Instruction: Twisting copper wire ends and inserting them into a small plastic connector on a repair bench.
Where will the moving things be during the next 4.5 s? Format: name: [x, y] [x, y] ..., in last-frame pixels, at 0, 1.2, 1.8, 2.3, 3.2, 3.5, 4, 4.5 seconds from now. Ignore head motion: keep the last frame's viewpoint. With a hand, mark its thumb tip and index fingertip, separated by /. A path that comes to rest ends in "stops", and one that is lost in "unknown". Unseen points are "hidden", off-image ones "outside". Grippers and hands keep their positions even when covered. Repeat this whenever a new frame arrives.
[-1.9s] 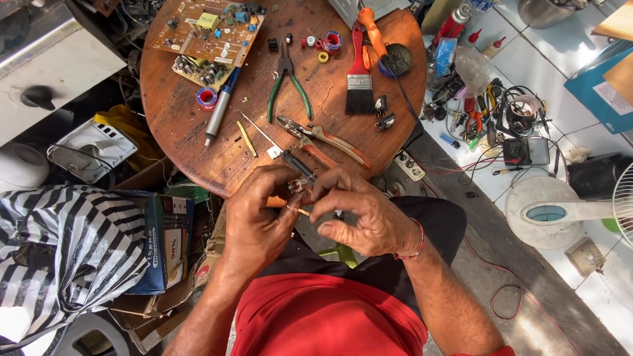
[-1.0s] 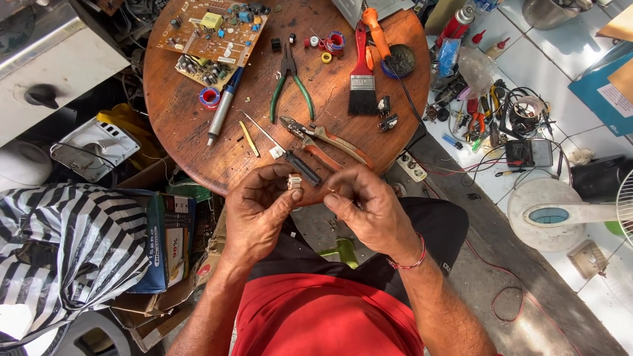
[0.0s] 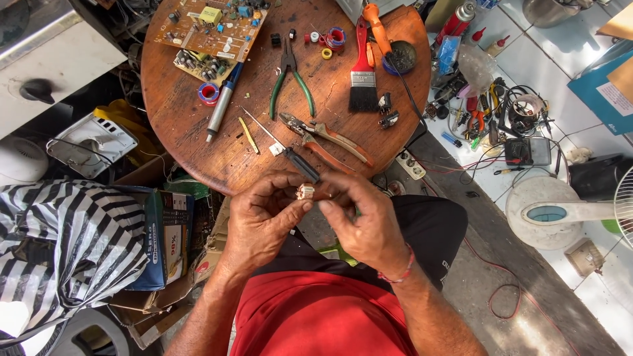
small white ring-shaped connector with copper windings: [306, 192] [299, 180] [306, 185] [300, 178] [308, 191] [312, 194] [317, 196] [308, 186]
thin copper wire: [322, 199] [298, 195] [307, 191] [323, 207] [310, 225] [306, 228] [298, 229] [295, 203]
left hand: [315, 203]/[305, 180] [297, 191]/[288, 159] [304, 190]/[301, 171] [303, 185]/[293, 165] [312, 205]/[301, 181] [316, 206]/[309, 184] [321, 204]/[316, 186] [304, 194]/[306, 172]
right hand: [326, 200]/[319, 174] [310, 196]/[308, 197] [316, 199]/[320, 196] [346, 193]/[340, 218] [327, 191]/[321, 189] [324, 194]/[322, 182] [325, 194]/[319, 190] [315, 197]/[312, 193]

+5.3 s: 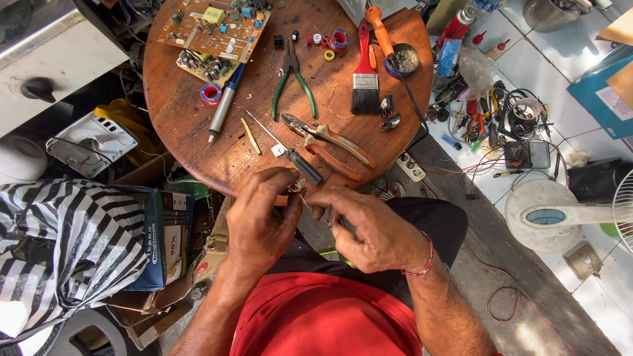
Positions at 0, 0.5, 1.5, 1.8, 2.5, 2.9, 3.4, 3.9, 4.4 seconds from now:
small white ring-shaped connector with copper windings: [298, 185] [288, 175] [296, 180] [303, 191] [314, 198] [314, 198] [307, 190] [304, 186] [278, 169]
thin copper wire: [306, 204] [309, 226] [320, 203] [319, 194] hidden hidden [313, 212] [303, 200] [292, 235]
left hand: [299, 191]/[296, 173] [293, 186]/[284, 163] [301, 191]/[291, 168] [313, 202]/[306, 181] [319, 208]/[313, 187] [319, 205]/[315, 186] [313, 197]/[308, 178] [299, 190]/[300, 178] [282, 172]/[275, 161]
right hand: [328, 223]/[304, 208] [328, 225]/[314, 221] [333, 211]/[325, 209] [325, 191]/[320, 181] [326, 195]/[324, 185] [320, 206]/[322, 183] [319, 225]/[320, 221] [307, 209]/[306, 196] [299, 258]/[281, 242]

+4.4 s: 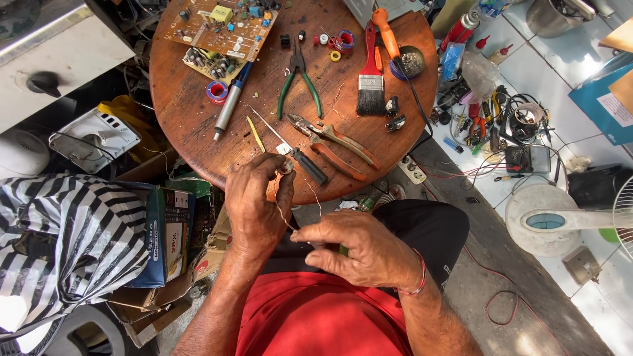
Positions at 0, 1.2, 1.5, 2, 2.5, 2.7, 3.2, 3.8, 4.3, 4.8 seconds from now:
small white ring-shaped connector with copper windings: [285, 167] [305, 190] [320, 198] [307, 187] [325, 203] [324, 202] [310, 186] [295, 168] [281, 134] [304, 154]
thin copper wire: [299, 232] [321, 274] [323, 277] [323, 271] [326, 265] [323, 221] hidden hidden [298, 258] [309, 231]
left hand: [288, 170]/[282, 159] [310, 203]/[303, 181] [325, 212]/[319, 188] [312, 198]/[305, 179] [330, 212]/[326, 194] [327, 212]/[324, 195] [302, 190]/[307, 170] [294, 174]/[294, 157] [287, 140]/[278, 124] [312, 164]/[302, 144]
right hand: [305, 256]/[288, 239] [337, 193]/[331, 190] [335, 193]/[327, 201] [339, 216]/[335, 200] [339, 205]/[339, 196] [345, 193]/[343, 191] [316, 197]/[307, 196] [298, 211]/[285, 202] [308, 257]/[283, 266] [330, 192]/[340, 167]

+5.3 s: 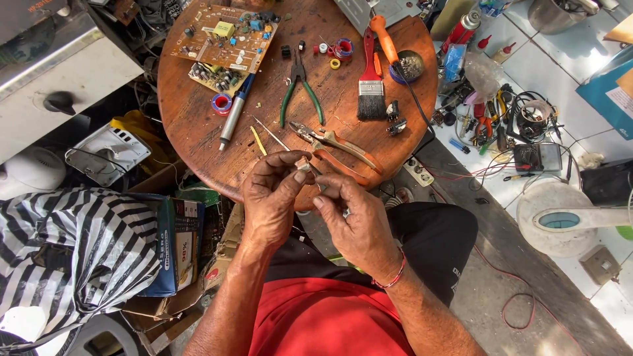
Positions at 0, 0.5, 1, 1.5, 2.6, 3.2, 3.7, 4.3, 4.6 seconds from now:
small white ring-shaped connector with copper windings: [303, 164] [315, 180] [316, 182] [310, 179] [305, 172] [306, 144] [321, 162] [312, 164] [319, 180]
thin copper wire: [318, 178] [330, 177] [330, 215] [335, 182] [339, 181] [313, 179] [333, 190] [329, 185] [335, 202]
left hand: [305, 170]/[297, 154] [318, 184]/[316, 168] [321, 190]/[318, 174] [313, 183]/[313, 169] [306, 179]/[304, 165] [298, 146]/[301, 135] [324, 170]/[319, 153] [313, 174]/[305, 156] [323, 185]/[317, 172]
right hand: [317, 195]/[314, 177] [340, 173]/[334, 169] [331, 186]/[327, 187] [356, 184]/[348, 183] [345, 189]/[347, 175] [325, 167]/[316, 159] [314, 170]/[316, 167] [304, 203]/[302, 191] [321, 234]/[324, 241]

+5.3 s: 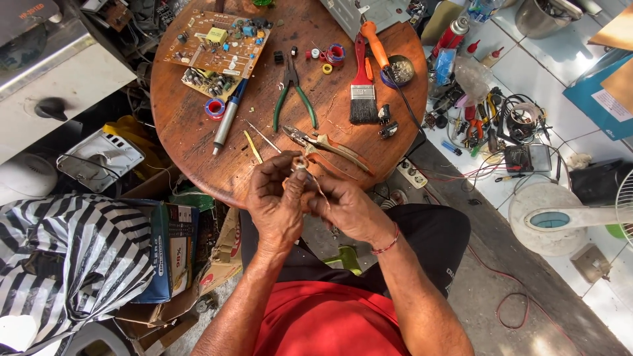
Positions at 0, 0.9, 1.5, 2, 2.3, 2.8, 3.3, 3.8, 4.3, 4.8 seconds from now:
small white ring-shaped connector with copper windings: [300, 163] [303, 168] [306, 175] [316, 184] [306, 177] [300, 171] [217, 146] [289, 167] [305, 179] [323, 190]
thin copper wire: [321, 192] [321, 183] [324, 203] [328, 192] [321, 212] [320, 195] [294, 211] [323, 177] [326, 178] [309, 190]
left hand: [305, 171]/[289, 159] [310, 179]/[292, 163] [308, 184]/[301, 168] [319, 193]/[310, 174] [309, 187]/[297, 178] [302, 181]/[291, 172] [221, 155]/[216, 160] [293, 178]/[283, 175] [305, 188]/[295, 177] [305, 194]/[317, 182]
right hand: [306, 201]/[302, 193] [328, 197]/[324, 183] [333, 181]/[328, 177] [327, 189]/[320, 183] [338, 188]/[330, 183] [325, 199]/[320, 188] [347, 209]/[337, 204] [353, 194]/[351, 168] [350, 177]/[340, 175] [321, 205]/[324, 174]

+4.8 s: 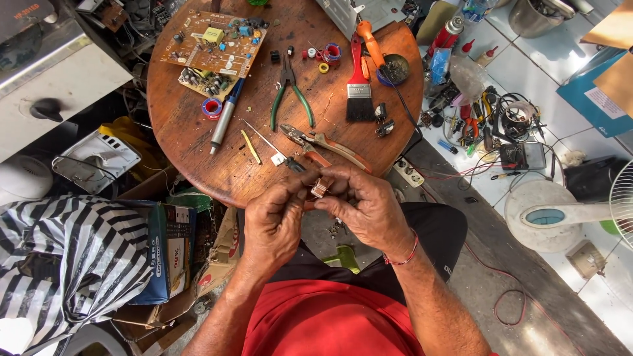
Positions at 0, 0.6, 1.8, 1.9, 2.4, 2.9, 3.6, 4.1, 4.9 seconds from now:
small white ring-shaped connector with copper windings: [319, 188] [320, 184] [345, 173] [349, 174] [338, 185] [332, 189] [310, 184] [323, 198] [331, 195]
thin copper wire: [306, 188] [291, 183] [215, 192] [184, 146] [261, 239] [299, 211] [325, 193] [332, 206] [319, 196]
left hand: [302, 191]/[313, 180] [276, 179]/[285, 164] [220, 193]/[244, 169] [209, 184]/[214, 152] outside/[328, 355] [337, 199]/[329, 180] [306, 188]/[305, 176] [325, 209]/[316, 182] [319, 199]/[322, 198]
right hand: [318, 202]/[321, 171] [313, 190]/[320, 174] [342, 184]/[347, 170] [344, 187]/[353, 171] [335, 195]/[335, 175] [338, 198]/[337, 178] [346, 196]/[341, 192] [336, 199]/[329, 196] [335, 203]/[329, 176]

